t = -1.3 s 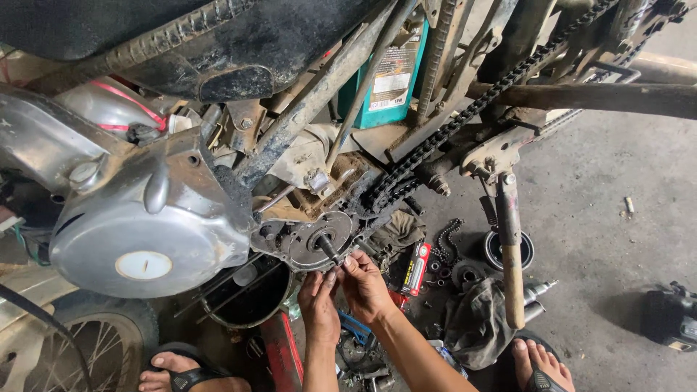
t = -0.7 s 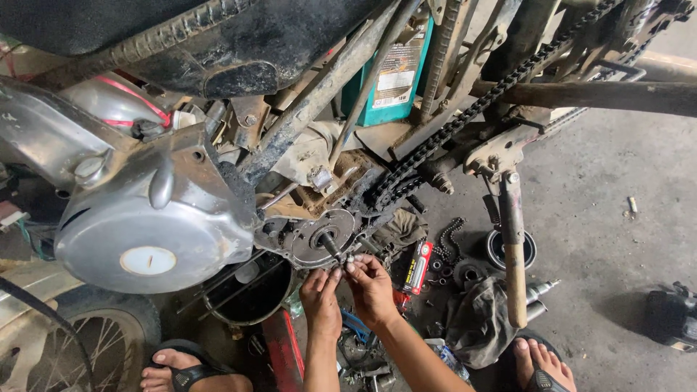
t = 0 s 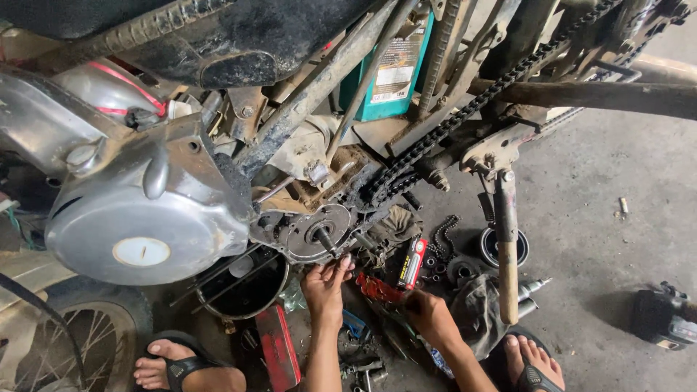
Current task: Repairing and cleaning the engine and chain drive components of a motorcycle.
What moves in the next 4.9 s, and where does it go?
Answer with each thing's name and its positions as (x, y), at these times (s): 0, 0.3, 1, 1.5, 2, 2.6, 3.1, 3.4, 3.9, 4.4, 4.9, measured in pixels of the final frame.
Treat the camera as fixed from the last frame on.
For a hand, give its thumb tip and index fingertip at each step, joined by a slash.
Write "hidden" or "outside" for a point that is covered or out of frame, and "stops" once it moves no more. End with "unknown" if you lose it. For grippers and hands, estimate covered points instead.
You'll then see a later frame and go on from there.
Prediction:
small silver metal socket: hidden hidden hidden hidden hidden hidden (383, 282) (353, 274) (349, 264) (343, 258) (341, 256)
left hand: (345, 260)/(344, 255) (344, 265)/(340, 257) (355, 291)/(357, 288) (345, 279)/(345, 270) (341, 260)/(341, 254) (343, 260)/(342, 254) (343, 260)/(344, 255) (341, 262)/(339, 256) (342, 259)/(341, 255) (337, 259)/(323, 246) (334, 263)/(327, 255)
right hand: (405, 311)/(401, 296) (365, 269)/(372, 258) (339, 254)/(350, 259) (342, 254)/(350, 255) (399, 281)/(400, 276) (416, 320)/(409, 298) (382, 284)/(381, 277) (357, 277)/(352, 270) (352, 268)/(351, 263) (349, 260)/(346, 254) (347, 255)/(345, 248)

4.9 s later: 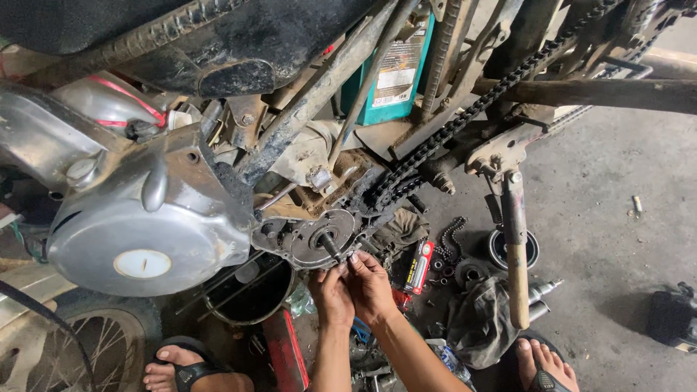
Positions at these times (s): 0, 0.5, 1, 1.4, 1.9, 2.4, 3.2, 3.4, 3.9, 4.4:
left hand: (341, 266)/(334, 257) (337, 279)/(330, 256) (328, 280)/(327, 264) (327, 281)/(329, 265) (325, 284)/(324, 269) (323, 287)/(325, 270) (320, 285)/(321, 270) stops
right hand: (354, 257)/(352, 250) (355, 255)/(353, 252) (353, 254)/(356, 250) (352, 254)/(350, 251) (354, 255)/(353, 254) (356, 251)/(350, 254) (356, 249)/(349, 250) (356, 249)/(351, 250) (356, 251)/(352, 254) (351, 242)/(341, 240)

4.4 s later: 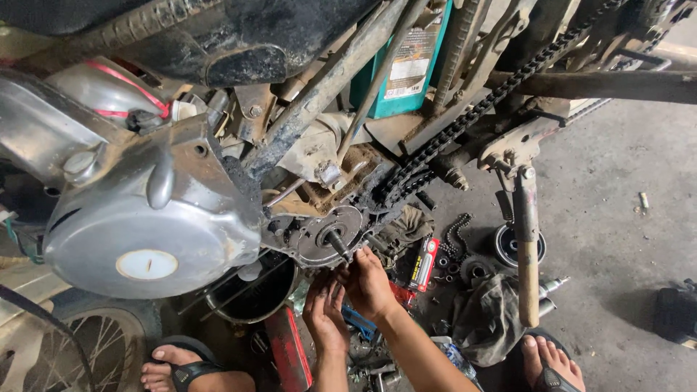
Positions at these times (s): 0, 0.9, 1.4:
left hand: (322, 291)/(323, 274) (312, 292)/(314, 274) (261, 308)/(258, 296)
right hand: (356, 242)/(346, 240) (353, 243)/(353, 254) (360, 245)/(353, 254)

